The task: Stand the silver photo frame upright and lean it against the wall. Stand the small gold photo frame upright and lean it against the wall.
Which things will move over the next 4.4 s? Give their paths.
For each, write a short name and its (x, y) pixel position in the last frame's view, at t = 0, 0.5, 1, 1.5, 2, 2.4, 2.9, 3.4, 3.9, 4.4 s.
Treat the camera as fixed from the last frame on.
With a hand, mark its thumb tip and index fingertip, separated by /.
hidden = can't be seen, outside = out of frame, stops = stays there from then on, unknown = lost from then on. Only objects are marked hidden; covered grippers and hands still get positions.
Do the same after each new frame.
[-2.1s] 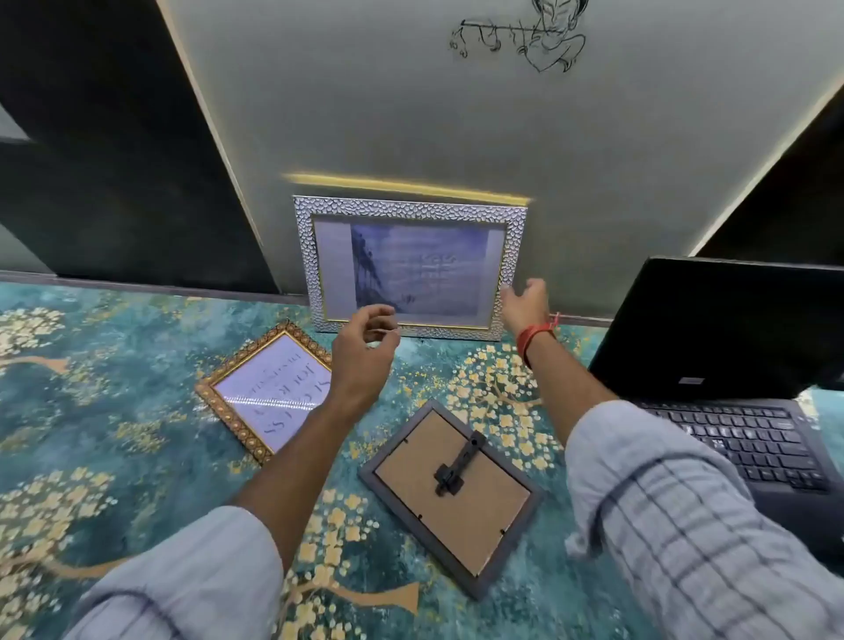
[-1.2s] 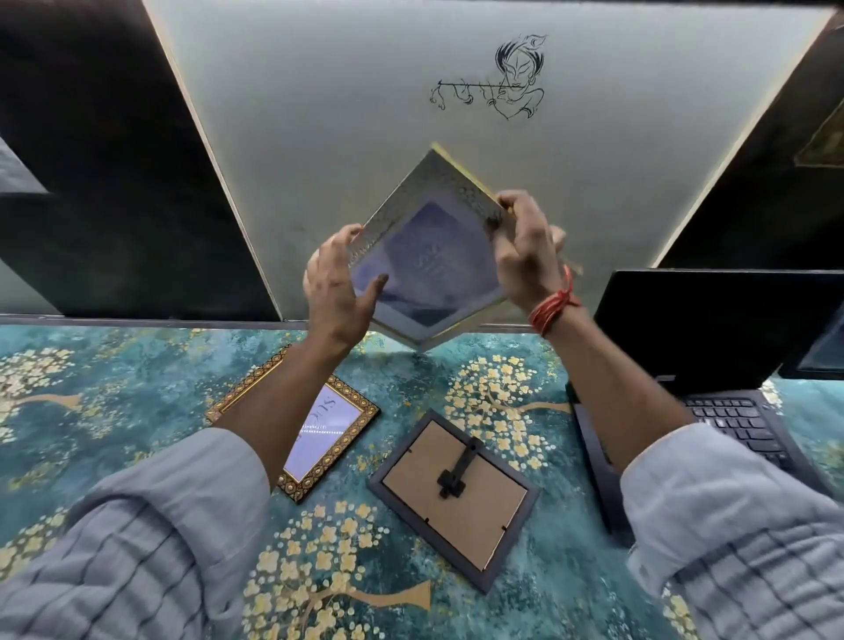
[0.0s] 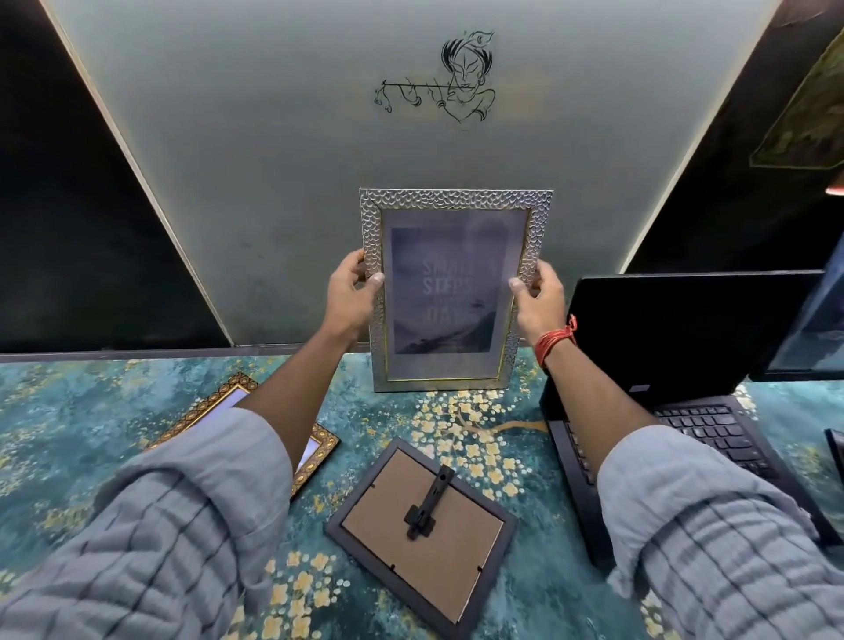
small gold 'Success' photo frame: (244, 429) (244, 429) (244, 429) (215, 471) (204, 462) (181, 386) (227, 350) (272, 331) (284, 322) (293, 321)
left hand: (380, 275)/(369, 257) (379, 271)/(382, 248) (336, 312)/(319, 302) (194, 465)/(164, 438) (170, 465)/(169, 460) (201, 377)/(162, 301) (213, 356)/(214, 337) (238, 339)/(215, 306) (254, 367)/(232, 309) (321, 467)/(311, 399)
right hand: (512, 277)/(533, 261) (508, 270)/(521, 257) (499, 298)/(536, 279) (303, 446)/(320, 441) (302, 439)/(317, 438) (234, 321)/(230, 297) (303, 339)/(334, 295) (339, 342)/(343, 331) (330, 346)/(353, 310) (342, 418)/(373, 383)

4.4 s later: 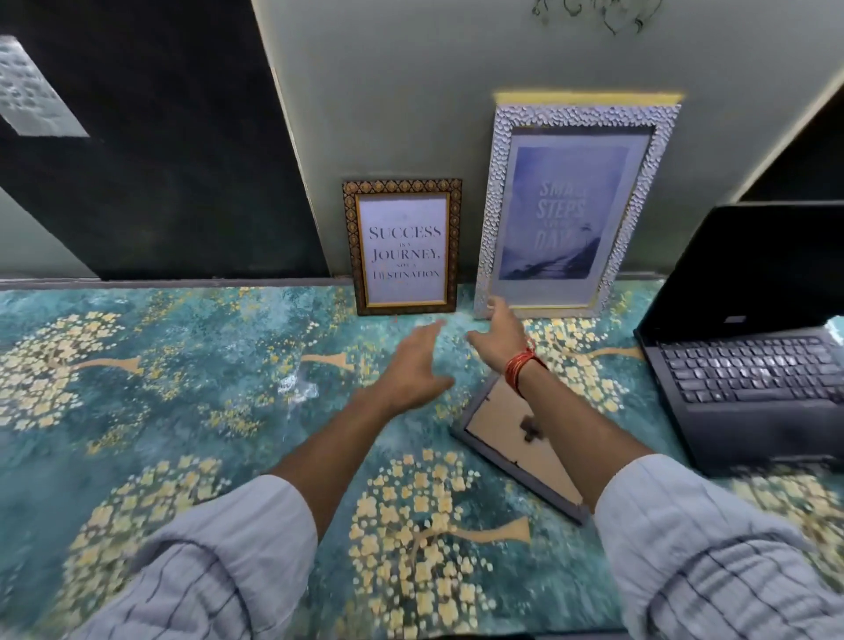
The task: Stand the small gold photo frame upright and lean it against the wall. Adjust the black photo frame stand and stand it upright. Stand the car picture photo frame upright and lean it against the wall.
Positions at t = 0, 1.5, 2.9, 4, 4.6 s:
dark 'Great Things' photo frame: (527, 442) (528, 440) (508, 401) (487, 378) (480, 378)
left hand: (453, 374)/(435, 317) (501, 442)/(490, 415) (497, 397)/(510, 384) (436, 394)/(461, 396) (688, 282)/(638, 236)
right hand: (466, 333)/(487, 303) (534, 391)/(537, 384) (577, 382)/(559, 366) (551, 364)/(554, 363) (751, 323)/(764, 261)

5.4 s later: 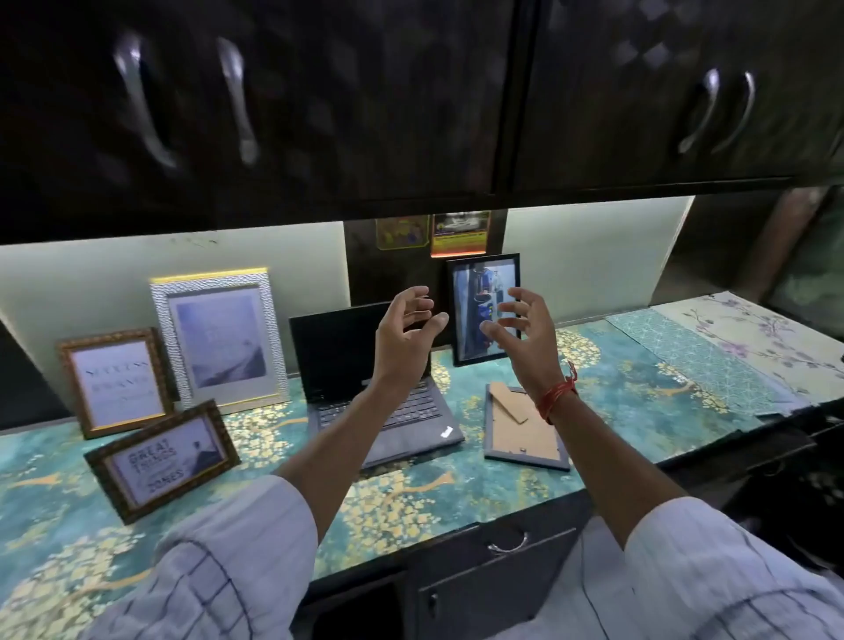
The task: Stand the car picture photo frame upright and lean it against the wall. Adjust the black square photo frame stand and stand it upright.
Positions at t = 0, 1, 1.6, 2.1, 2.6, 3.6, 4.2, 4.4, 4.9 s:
left hand: (443, 314)/(428, 292) (504, 293)/(493, 285) (483, 297)/(459, 292) (475, 323)/(443, 313) (482, 340)/(457, 343) (455, 334)/(432, 317) (486, 368)/(460, 355) (497, 392)/(475, 375) (565, 444)/(519, 409)
right hand: (483, 321)/(505, 293) (528, 292)/(535, 284) (517, 292)/(522, 284) (515, 301)/(512, 294) (496, 279)/(477, 268) (512, 310)/(527, 289) (507, 370)/(503, 361) (506, 394)/(504, 388) (521, 393)/(522, 388)

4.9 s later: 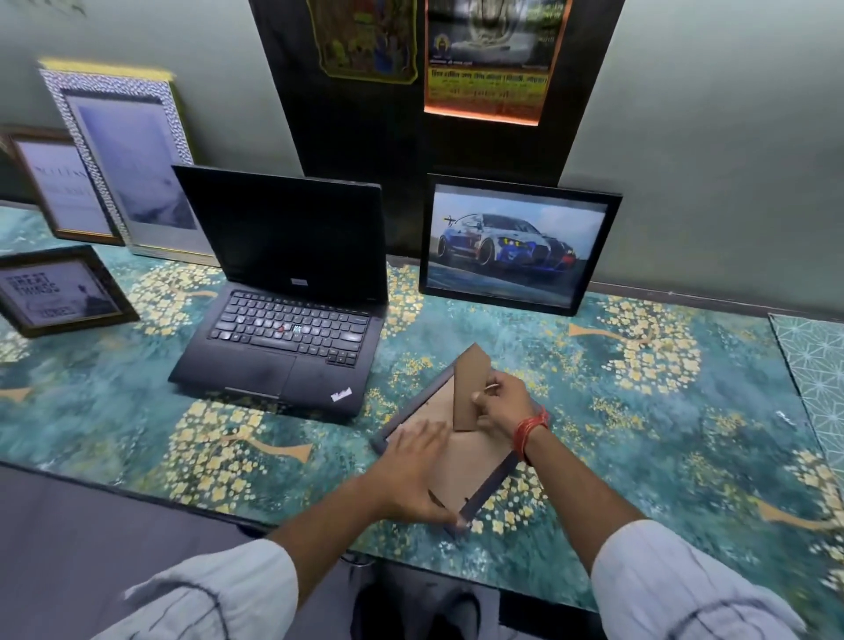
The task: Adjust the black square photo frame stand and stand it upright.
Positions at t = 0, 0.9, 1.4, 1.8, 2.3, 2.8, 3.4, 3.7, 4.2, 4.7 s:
dark 'Stay Focused' photo frame: (455, 446) (478, 378) (467, 370) (466, 362) (456, 350) (497, 361) (520, 359) (534, 343) (532, 339) (530, 346)
left hand: (461, 521)/(449, 422) (416, 383)/(430, 389) (410, 371)/(413, 358) (419, 340)/(432, 336) (450, 320)/(452, 323) (518, 350)/(522, 295) (471, 366)/(461, 345) (474, 338)/(480, 318) (476, 337)/(482, 317) (475, 341)/(480, 323)
right hand: (475, 398)/(478, 393) (504, 358)/(504, 357) (524, 373)/(520, 376) (506, 383)/(505, 392) (483, 377)/(480, 392) (527, 376)/(521, 384) (546, 374)/(536, 383) (545, 364)/(535, 370) (542, 361)/(537, 366) (549, 360)/(538, 365)

